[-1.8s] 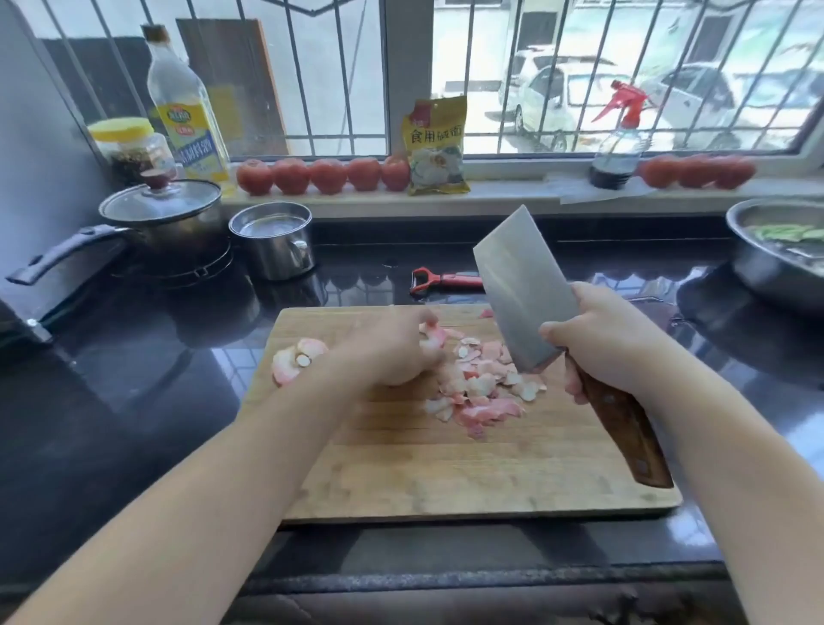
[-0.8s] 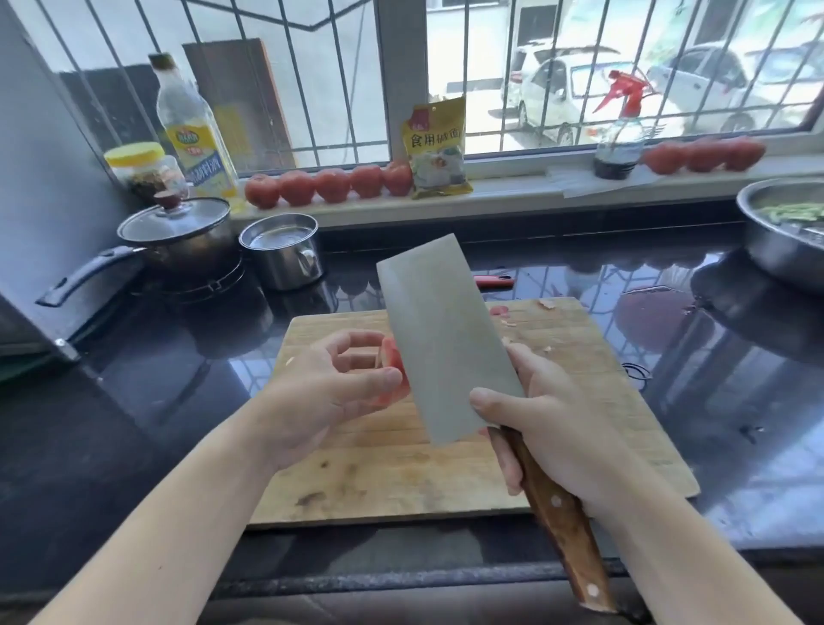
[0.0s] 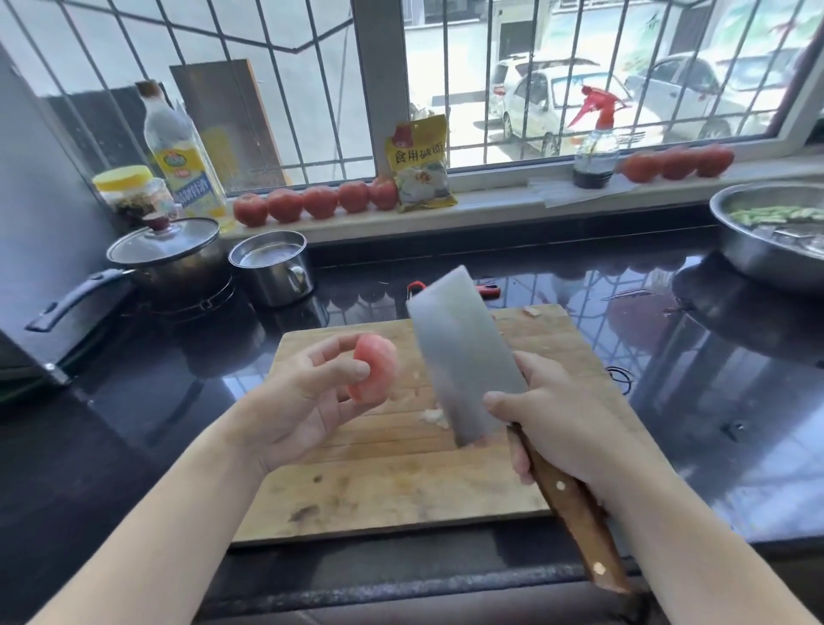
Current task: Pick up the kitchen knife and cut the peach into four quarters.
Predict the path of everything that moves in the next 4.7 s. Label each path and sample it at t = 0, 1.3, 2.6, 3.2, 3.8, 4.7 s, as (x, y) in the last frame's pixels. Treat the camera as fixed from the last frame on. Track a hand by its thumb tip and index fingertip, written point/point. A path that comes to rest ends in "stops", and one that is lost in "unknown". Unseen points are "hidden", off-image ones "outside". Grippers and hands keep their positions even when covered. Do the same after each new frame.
cleaver with wooden handle: (479, 380) (530, 333) (347, 370) (347, 376) (348, 383) (401, 344)
pink peach half: (292, 379) (292, 379) (306, 446) (311, 442) (312, 445) (320, 447)
small white peach pit: hidden hidden (312, 439) (313, 436) (310, 436) (418, 401)
left hand: (375, 374)/(387, 348) (380, 400)/(398, 333) (329, 477)/(296, 407) (334, 464)/(295, 414) (336, 463)/(295, 421) (275, 403)/(269, 409)
right hand: (491, 398)/(474, 380) (551, 351)/(540, 341) (356, 381)/(345, 378) (354, 389)/(345, 383) (349, 398)/(348, 373) (403, 360)/(400, 351)

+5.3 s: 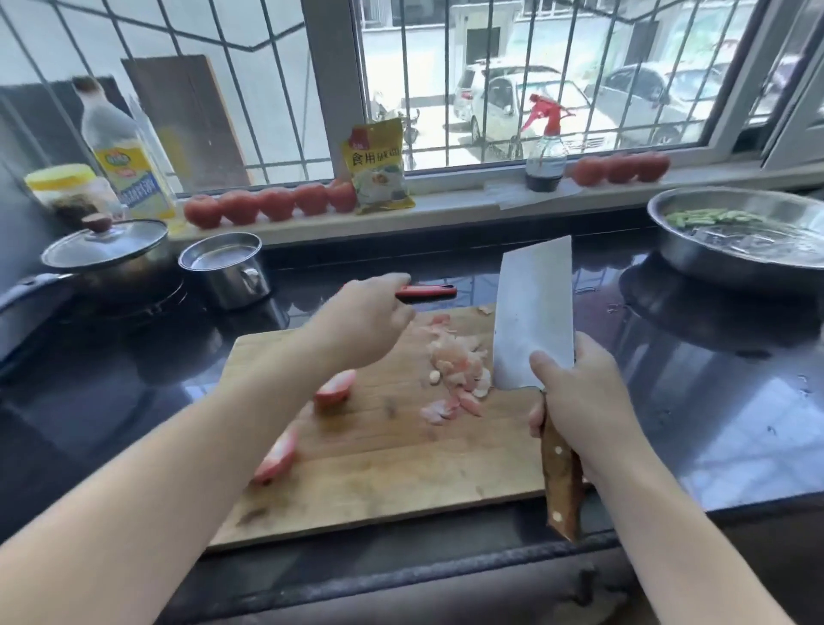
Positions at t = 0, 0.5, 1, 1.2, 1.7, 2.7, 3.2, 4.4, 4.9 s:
cleaver with wooden handle: (536, 338) (377, 360) (343, 379) (343, 379) (390, 361) (438, 350) (427, 347) (357, 395) (354, 398)
pink peach half: (333, 388) (333, 388) (333, 388) (333, 388) (333, 388) (343, 373) (362, 428) stops
pink peach half: (274, 456) (275, 442) (279, 453) (277, 456) (238, 418) (222, 413) stops
left hand: (409, 304)/(413, 295) (284, 439)/(273, 439) (284, 455)/(281, 417) (283, 453)/(270, 436) (247, 407)/(269, 382) (341, 396)/(332, 371) (348, 391)/(336, 398) (358, 430)/(351, 420) (354, 430)/(353, 423)
right hand: (540, 357)/(530, 348) (390, 371)/(380, 366) (348, 389)/(340, 383) (348, 391)/(339, 382) (394, 369)/(384, 358) (443, 359)/(431, 350) (435, 350)/(421, 344) (392, 408)/(394, 414) unknown

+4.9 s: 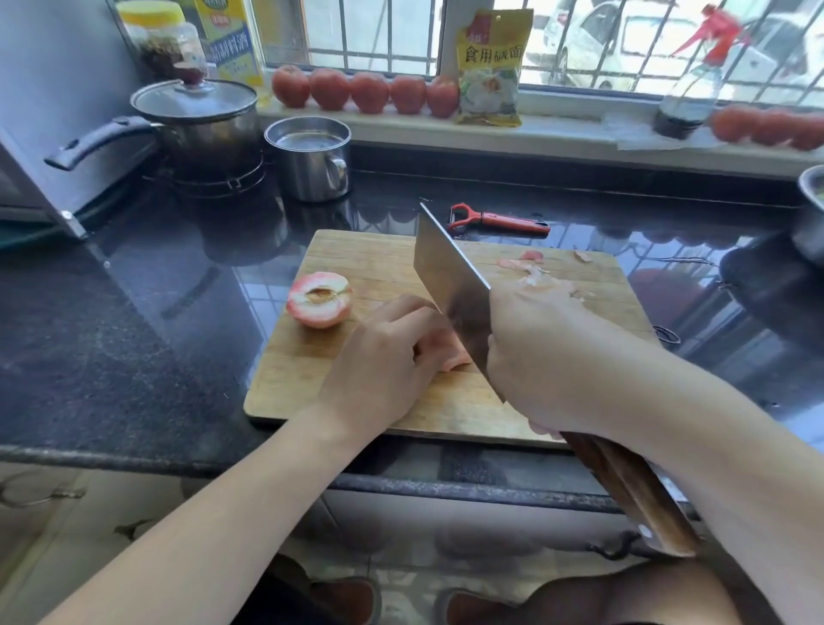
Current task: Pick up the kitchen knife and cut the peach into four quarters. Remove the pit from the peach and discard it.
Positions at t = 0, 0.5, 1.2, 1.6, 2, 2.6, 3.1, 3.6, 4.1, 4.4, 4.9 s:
cleaver with wooden handle: (466, 311) (459, 314) (452, 296) (444, 290) (477, 296) (571, 285) (590, 293) (502, 377) (609, 342) (602, 286) (637, 268)
pink peach half: (447, 350) (435, 342) (438, 331) (438, 330) hidden hidden hidden hidden hidden hidden hidden
peach quarter: hidden hidden hidden hidden hidden (470, 320) (477, 331) (361, 247) (395, 306) (391, 303) (484, 343)
peach quarter: hidden hidden hidden hidden (446, 339) (411, 327) (409, 311) (407, 295) stops
left hand: (446, 346)/(445, 338) (450, 346)/(448, 333) (448, 333)/(442, 322) (442, 343)/(432, 333) (451, 340)/(448, 321) (412, 343)/(394, 324) (453, 320)/(502, 326) (370, 212)/(373, 233) (410, 282)/(422, 293) (405, 306)/(397, 285) (499, 345)/(490, 317)

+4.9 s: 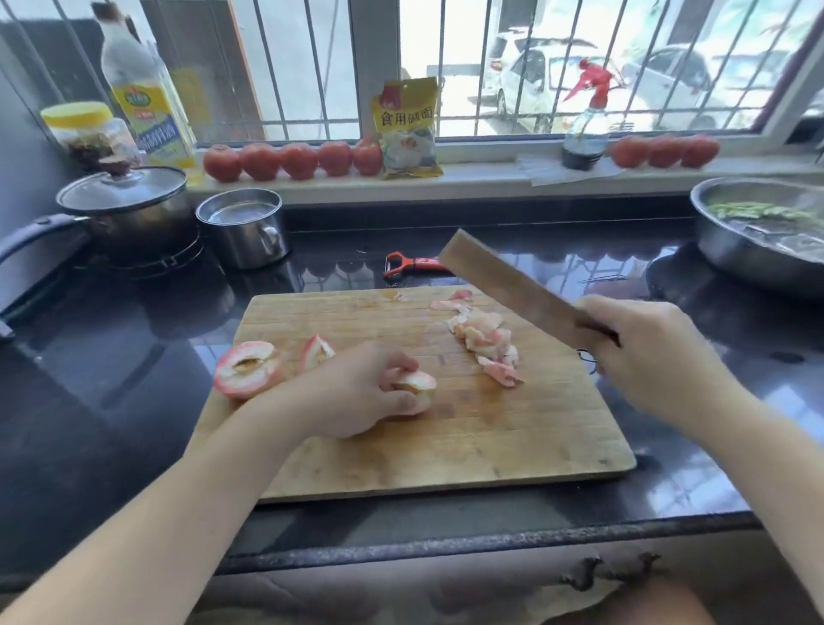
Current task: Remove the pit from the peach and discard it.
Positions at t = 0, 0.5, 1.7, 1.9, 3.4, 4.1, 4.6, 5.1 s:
cleaver with wooden handle: (534, 303) (535, 343) (532, 351) (545, 326) (490, 371) (494, 366) (472, 369) (471, 372)
peach quarter: (412, 390) (388, 386) (388, 386) (388, 386) (421, 395) (413, 400) stops
left hand: (422, 393)/(417, 364) (457, 308)/(493, 317) (528, 308)/(517, 291) (453, 209)/(468, 272) (422, 406)/(413, 376) (400, 404)/(403, 390) stops
right hand: (583, 323)/(580, 334) (618, 347)/(578, 333) (623, 346)/(575, 330) (620, 351)/(592, 336) (504, 374)/(494, 381) (510, 374)/(494, 378) (490, 372)/(474, 374) (486, 373)/(471, 379)

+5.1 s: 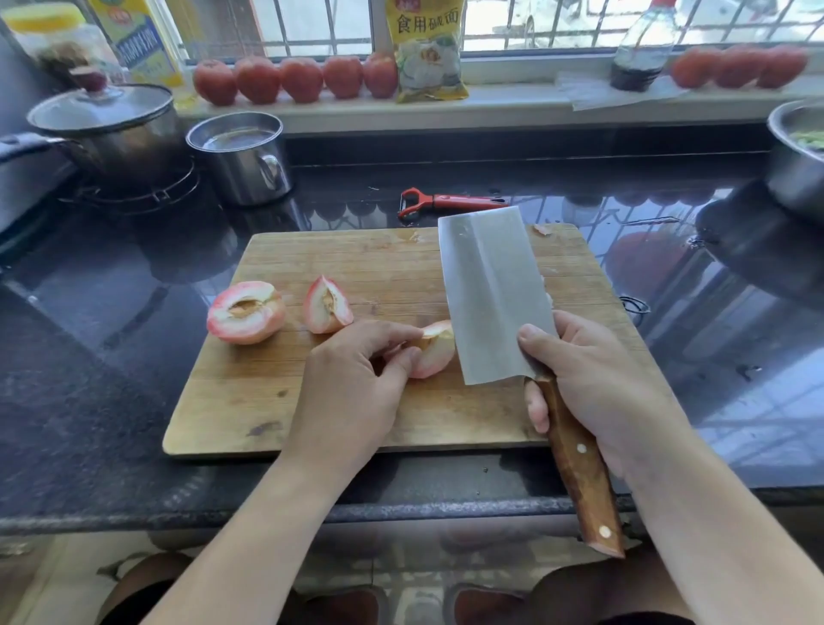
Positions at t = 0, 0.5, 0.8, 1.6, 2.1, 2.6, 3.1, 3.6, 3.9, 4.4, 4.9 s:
cleaver with wooden handle: (501, 320) (499, 318) (497, 315) (497, 304) (508, 317) (502, 315) (501, 323) (487, 329) (483, 328) (505, 327) (534, 319)
left hand: (414, 354)/(425, 334) (413, 352)/(428, 335) (415, 358)/(430, 339) (421, 358)/(432, 336) (426, 357)/(426, 342) (427, 359)/(431, 343) (428, 359)/(431, 346) (424, 359)/(428, 348) (424, 358)/(428, 352) (414, 351)/(428, 336) (475, 340)/(441, 327)
right hand: (519, 321)/(501, 328) (511, 316)/(492, 320) (510, 311)/(491, 317) (514, 303)/(494, 307) (522, 321)/(504, 326) (523, 316)/(503, 316) (515, 324)/(496, 330) (507, 328)/(488, 337) (502, 325)/(483, 337) (522, 329)/(502, 344) (556, 318)/(536, 328)

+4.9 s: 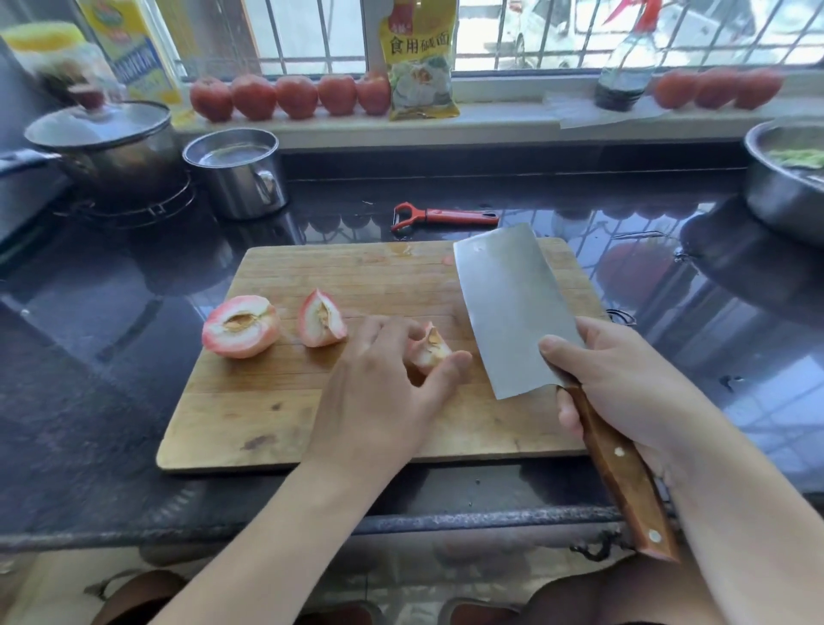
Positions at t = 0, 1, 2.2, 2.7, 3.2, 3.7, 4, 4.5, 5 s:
cleaver with wooden handle: (523, 332) (511, 333) (490, 337) (489, 351) (480, 347) (474, 342) (466, 337) (464, 334) (513, 328)
peach quarter: (429, 350) (439, 367) (428, 367) (426, 369) (424, 370) (419, 369) (418, 371) (416, 372) (435, 362)
left hand: (465, 353)/(433, 340) (433, 369)/(438, 356) (419, 366)/(420, 362) (420, 361)/(424, 355) (419, 364)/(423, 360) (416, 359)/(415, 363) (416, 361)/(417, 366) (414, 360)/(418, 364) (433, 365)/(440, 337)
right hand: (544, 332)/(525, 342) (525, 339)/(508, 342) (506, 341)/(486, 345) (507, 351)/(483, 351) (497, 351)/(476, 350) (489, 344)/(467, 342) (486, 341)/(464, 335) (479, 337)/(460, 339) (525, 334)/(504, 337)

